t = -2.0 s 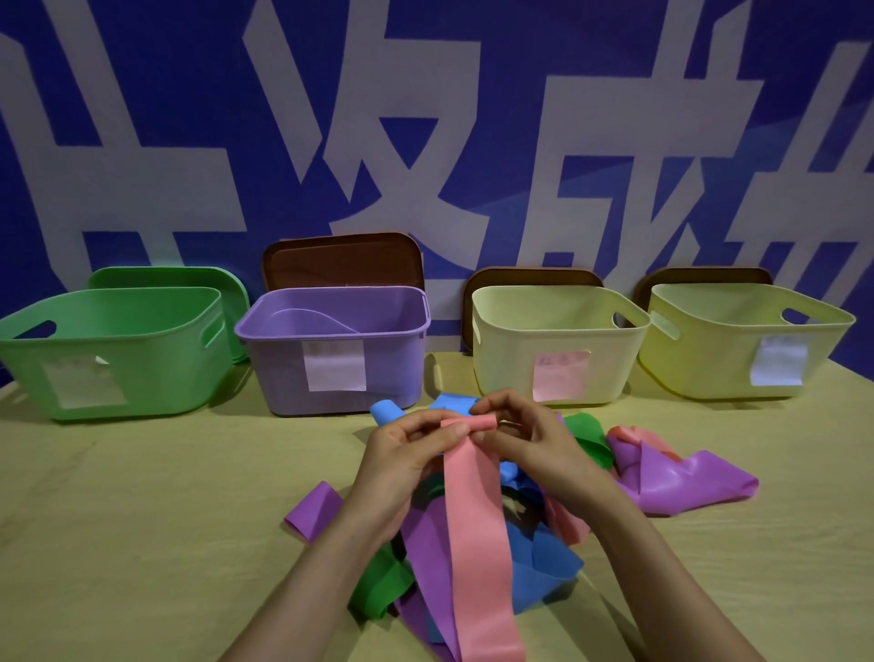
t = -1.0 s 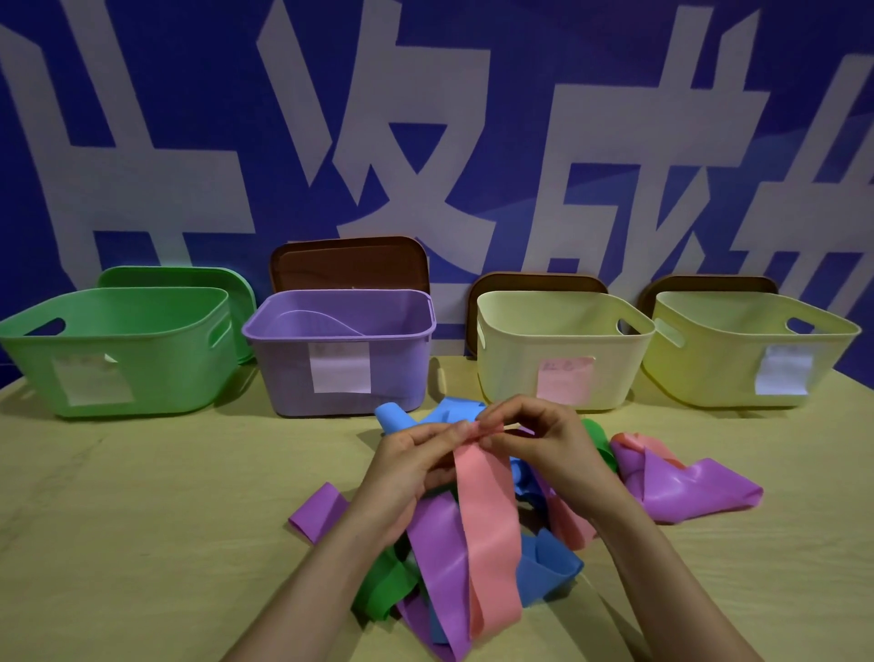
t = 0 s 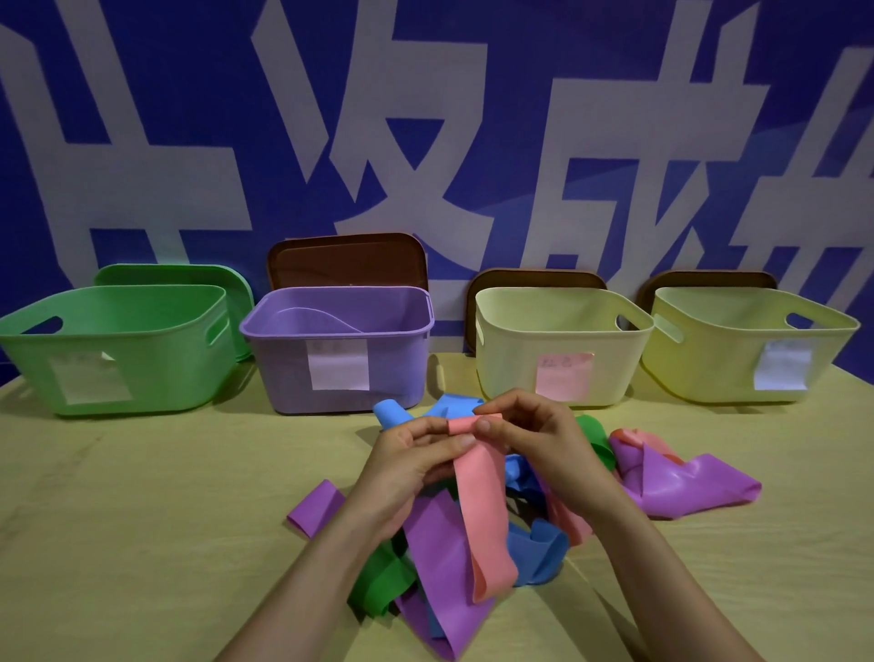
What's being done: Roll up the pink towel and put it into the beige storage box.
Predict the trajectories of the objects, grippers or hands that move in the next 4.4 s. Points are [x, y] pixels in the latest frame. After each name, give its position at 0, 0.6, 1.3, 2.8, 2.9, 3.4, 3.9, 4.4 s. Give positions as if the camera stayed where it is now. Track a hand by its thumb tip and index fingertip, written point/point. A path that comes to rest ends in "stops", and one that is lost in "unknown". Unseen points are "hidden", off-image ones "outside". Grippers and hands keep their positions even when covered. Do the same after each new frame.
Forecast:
pink towel strip: [482, 498] [480, 481] [479, 466] [469, 449] [467, 451] [468, 434] [468, 421] [458, 418]
left hand: [473, 441]/[473, 424] [466, 433]/[462, 416] [464, 416]/[471, 413] [462, 424]/[466, 417] [460, 423]/[465, 419] [464, 440]/[457, 409] [457, 427]/[457, 418] [464, 437]/[449, 415]
right hand: [481, 425]/[476, 418] [479, 419]/[469, 421] [480, 434]/[474, 412] [472, 440]/[471, 416] [470, 444]/[470, 417] [479, 421]/[470, 416] [477, 431]/[471, 395] [463, 430]/[461, 408]

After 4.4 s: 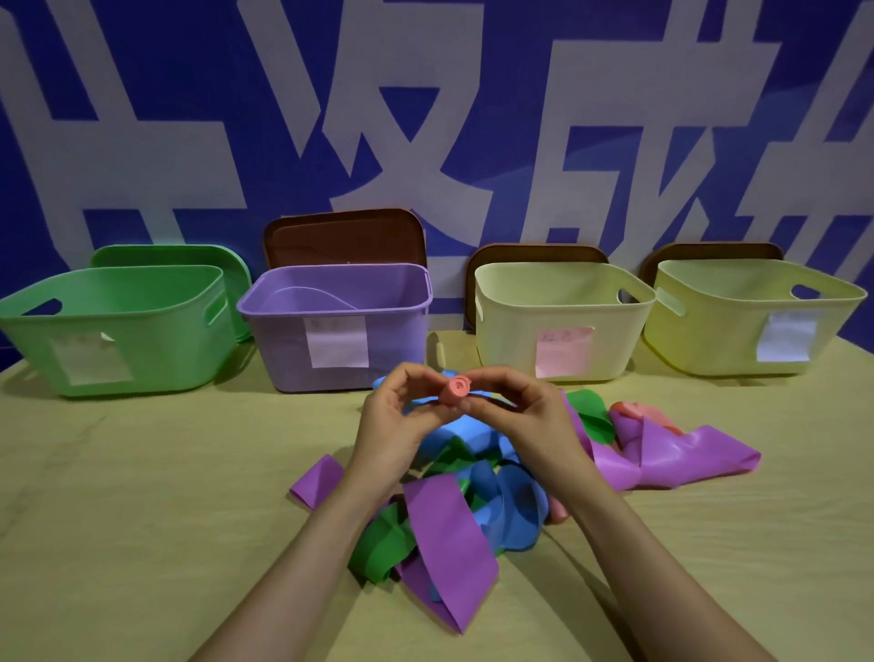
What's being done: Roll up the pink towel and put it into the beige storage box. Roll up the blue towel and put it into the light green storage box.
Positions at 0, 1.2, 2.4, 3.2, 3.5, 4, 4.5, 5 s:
pink towel strip: [456, 390] [509, 328] [531, 234] hidden hidden hidden hidden hidden
blue towel strip: [440, 430] [440, 430] [440, 430] [440, 405] [424, 344] [444, 294] [454, 299] [425, 348]
left hand: [462, 410]/[447, 389] [510, 281]/[521, 300] [498, 162]/[514, 172] [432, 421]/[415, 429] [413, 318]/[411, 300] [334, 272]/[340, 255] [344, 224]/[363, 214] [447, 233]/[447, 214]
right hand: [461, 403]/[459, 381] [512, 320]/[517, 323] [530, 176]/[530, 182] [456, 446]/[453, 403] [445, 335]/[432, 337] [515, 151]/[522, 162] [539, 183]/[516, 215] [446, 213]/[441, 211]

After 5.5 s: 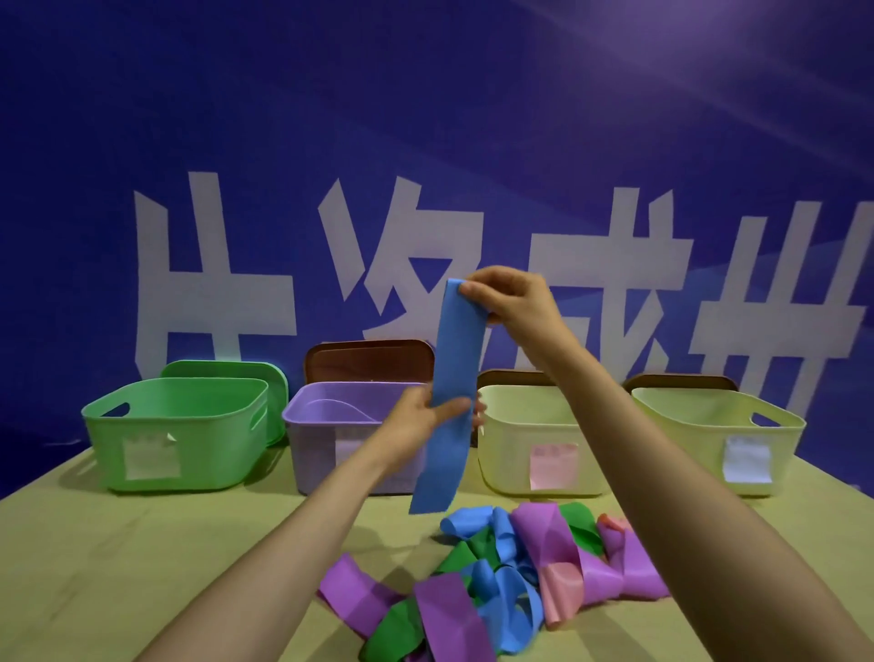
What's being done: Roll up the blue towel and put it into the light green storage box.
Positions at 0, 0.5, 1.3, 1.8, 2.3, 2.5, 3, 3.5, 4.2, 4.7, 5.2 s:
blue towel strip: [452, 396] [469, 410] [464, 638] [461, 618] [465, 614] stops
left hand: [467, 401]/[475, 393] [473, 400]/[478, 392] [454, 513]/[447, 506] [457, 507]/[461, 503] [454, 498]/[459, 499] [455, 502]/[459, 498] [455, 508]/[459, 501] [459, 513]/[460, 503] [456, 514]/[455, 508] [463, 522]/[460, 518] [456, 510]/[460, 508]
right hand: [464, 284]/[460, 283] [476, 287]/[469, 287] [455, 497]/[454, 497] [469, 503]/[457, 495] [468, 504]/[456, 492] [467, 499]/[457, 496] [467, 508]/[460, 503] [467, 515]/[464, 501] [466, 509]/[458, 514] [467, 514]/[462, 506] [461, 523]/[458, 502]

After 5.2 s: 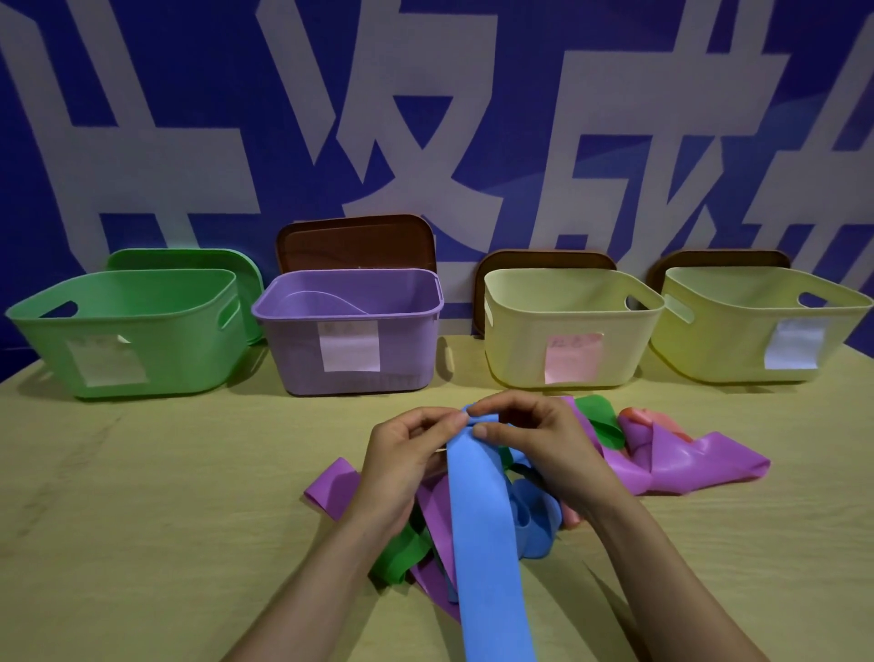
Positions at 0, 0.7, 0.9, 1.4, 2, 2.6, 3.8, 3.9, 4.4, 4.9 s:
blue towel strip: [485, 532] [480, 528] [486, 528] [484, 531] [487, 527] [489, 522] [484, 503] [483, 495] [481, 479] [480, 470]
left hand: [465, 415]/[469, 413] [470, 425]/[473, 416] [468, 411]/[474, 414] [464, 431]/[468, 414] [466, 421]/[465, 413] [475, 430]/[468, 407] [468, 433]/[455, 400] [468, 436]/[448, 397] [464, 412]/[465, 409] [469, 431]/[465, 404]
right hand: [472, 430]/[467, 407] [479, 417]/[471, 409] [477, 424]/[473, 411] [476, 415]/[469, 416] [478, 429]/[479, 416] [484, 408]/[470, 415] [479, 419]/[469, 401] [479, 421]/[468, 411] [479, 427]/[476, 402] [485, 409]/[473, 411]

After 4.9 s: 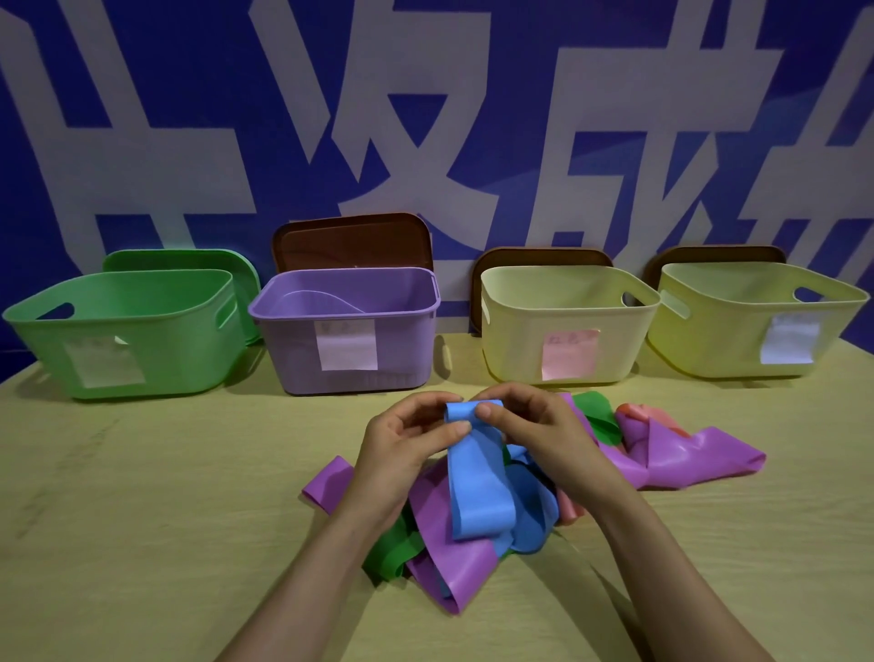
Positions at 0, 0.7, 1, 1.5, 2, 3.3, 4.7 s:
blue towel strip: [477, 467] [473, 454] [478, 453] [473, 447] [471, 423] [459, 412] [690, 305]
left hand: [466, 428]/[461, 401] [470, 429]/[469, 410] [460, 413]/[470, 405] [465, 432]/[465, 402] [469, 428]/[461, 403] [463, 434]/[432, 422] [710, 249]/[681, 276]
right hand: [481, 406]/[470, 408] [473, 416]/[470, 395] [477, 431]/[475, 407] [477, 414]/[462, 405] [476, 418]/[472, 396] [453, 432]/[461, 397] [685, 298]/[696, 295]

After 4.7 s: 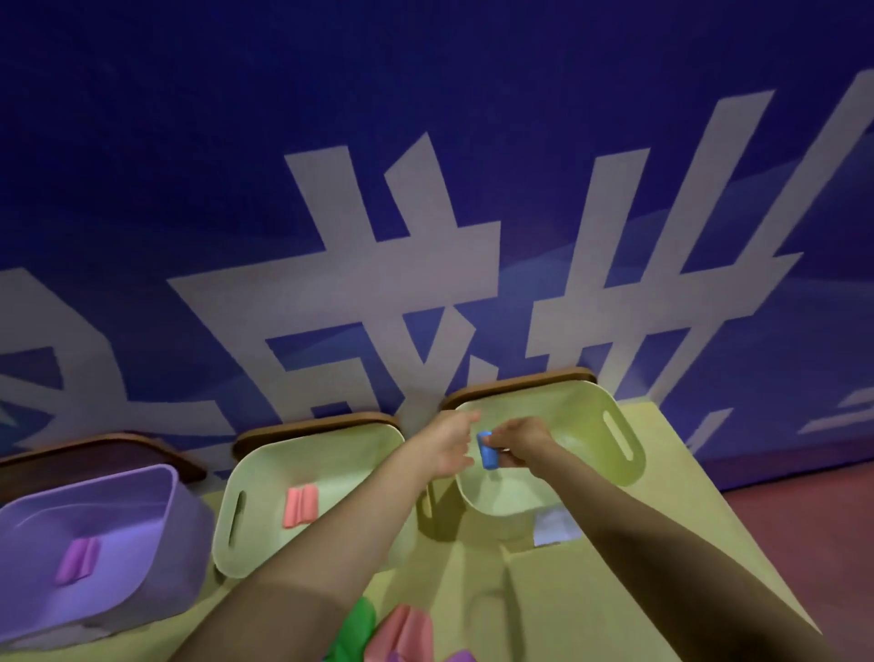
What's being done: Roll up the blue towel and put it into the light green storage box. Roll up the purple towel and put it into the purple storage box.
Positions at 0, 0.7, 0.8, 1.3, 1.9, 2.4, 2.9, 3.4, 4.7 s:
blue towel strip: [488, 449] [484, 469] [483, 465] [478, 463] [478, 463] hidden hidden hidden hidden
left hand: [485, 415]/[471, 426] [493, 410]/[496, 432] [488, 411]/[493, 434] [488, 416]/[472, 439] [157, 466]/[195, 453] outside outside outside outside
right hand: [480, 444]/[491, 441] [472, 444]/[485, 450] [475, 444]/[483, 449] [492, 441]/[490, 448] [279, 454]/[285, 424] outside outside outside [149, 661]/[151, 642]

